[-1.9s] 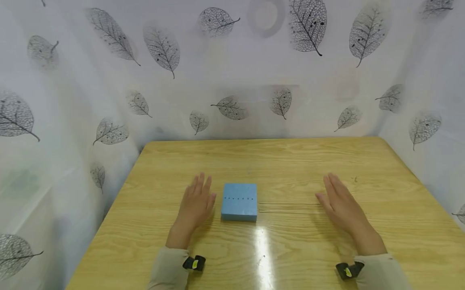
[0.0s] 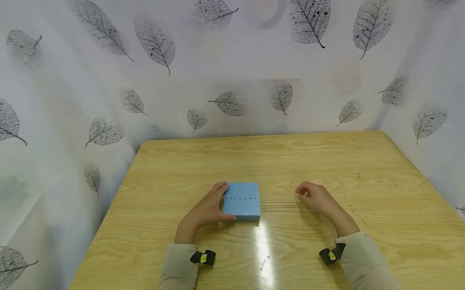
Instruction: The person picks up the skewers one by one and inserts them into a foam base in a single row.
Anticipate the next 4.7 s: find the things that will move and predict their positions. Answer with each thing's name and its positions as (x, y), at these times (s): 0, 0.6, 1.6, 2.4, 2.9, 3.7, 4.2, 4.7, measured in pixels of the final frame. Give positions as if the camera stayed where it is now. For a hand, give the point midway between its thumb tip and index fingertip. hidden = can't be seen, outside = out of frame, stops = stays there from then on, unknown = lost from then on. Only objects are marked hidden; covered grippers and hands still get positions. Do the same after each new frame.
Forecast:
thin wooden skewer: (292, 201) (292, 202) (292, 198) (289, 181) (281, 165) (250, 167) (237, 169) (230, 170)
right hand: (298, 195) (300, 200) (299, 200) (295, 185) (281, 175) (248, 177) (234, 181) (226, 183)

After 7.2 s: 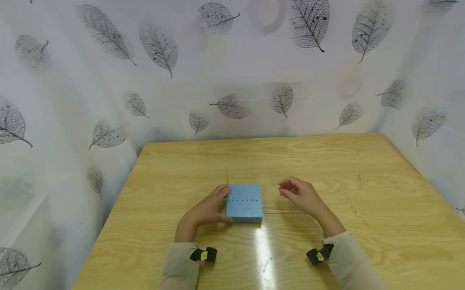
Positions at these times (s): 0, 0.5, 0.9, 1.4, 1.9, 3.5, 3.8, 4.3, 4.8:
thin wooden skewer: (294, 206) (294, 206) (294, 206) (294, 206) (294, 205) (287, 181) (286, 178) (274, 173) (253, 173)
right hand: (279, 190) (295, 193) (297, 199) (295, 204) (294, 204) (290, 186) (285, 182) (273, 178) (252, 178)

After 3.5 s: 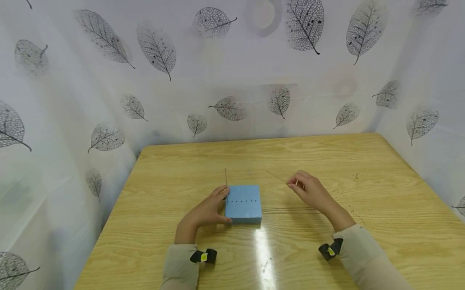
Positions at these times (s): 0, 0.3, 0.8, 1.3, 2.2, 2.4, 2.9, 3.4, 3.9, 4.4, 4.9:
thin wooden skewer: (285, 181) (284, 178) (272, 174) (252, 173) (234, 178) (234, 179) (232, 182) stops
right hand: (288, 186) (283, 182) (271, 178) (250, 179) (232, 182) (231, 183) (230, 188) (230, 192) (231, 191) (253, 186) (270, 185)

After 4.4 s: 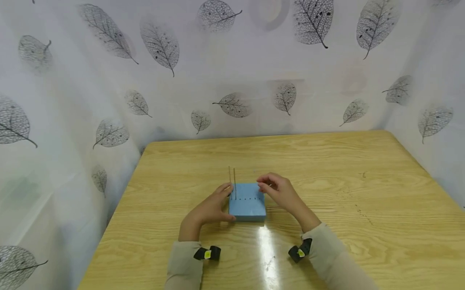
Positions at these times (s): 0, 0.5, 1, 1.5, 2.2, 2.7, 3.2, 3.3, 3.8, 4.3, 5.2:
thin wooden skewer: (298, 206) (298, 206) (298, 206) (298, 206) (298, 206) (298, 205) (298, 205) (298, 205) (297, 200) (295, 189) (284, 170)
right hand: (258, 184) (274, 183) (290, 184) (298, 188) (295, 200) (296, 204) (296, 205) (296, 205) (297, 201) (297, 190) (283, 175)

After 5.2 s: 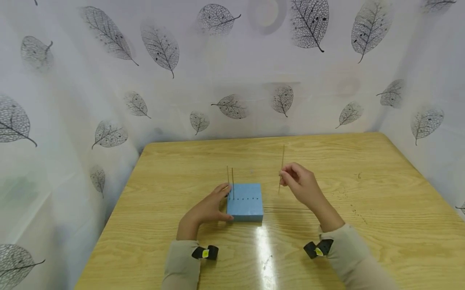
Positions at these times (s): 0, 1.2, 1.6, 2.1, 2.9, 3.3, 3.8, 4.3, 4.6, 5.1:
thin wooden skewer: (281, 170) (244, 176) (241, 179) (239, 182) stops
right hand: (280, 174) (242, 180) (239, 184) (237, 189) (241, 186) (259, 183) (276, 185) (290, 189) (294, 190) (300, 193)

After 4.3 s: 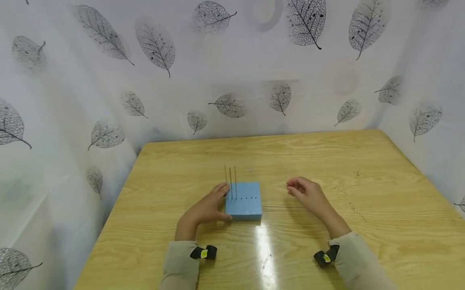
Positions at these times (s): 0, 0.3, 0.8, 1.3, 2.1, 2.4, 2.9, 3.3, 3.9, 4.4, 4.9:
thin wooden skewer: (294, 207) (294, 207) (294, 207) (294, 207) (294, 207) (295, 206) (294, 200) (290, 188) (280, 171) (261, 172) (247, 175)
right hand: (288, 188) (292, 189) (298, 192) (297, 200) (296, 206) (295, 206) (296, 201) (293, 189) (277, 178) (258, 177) (245, 181)

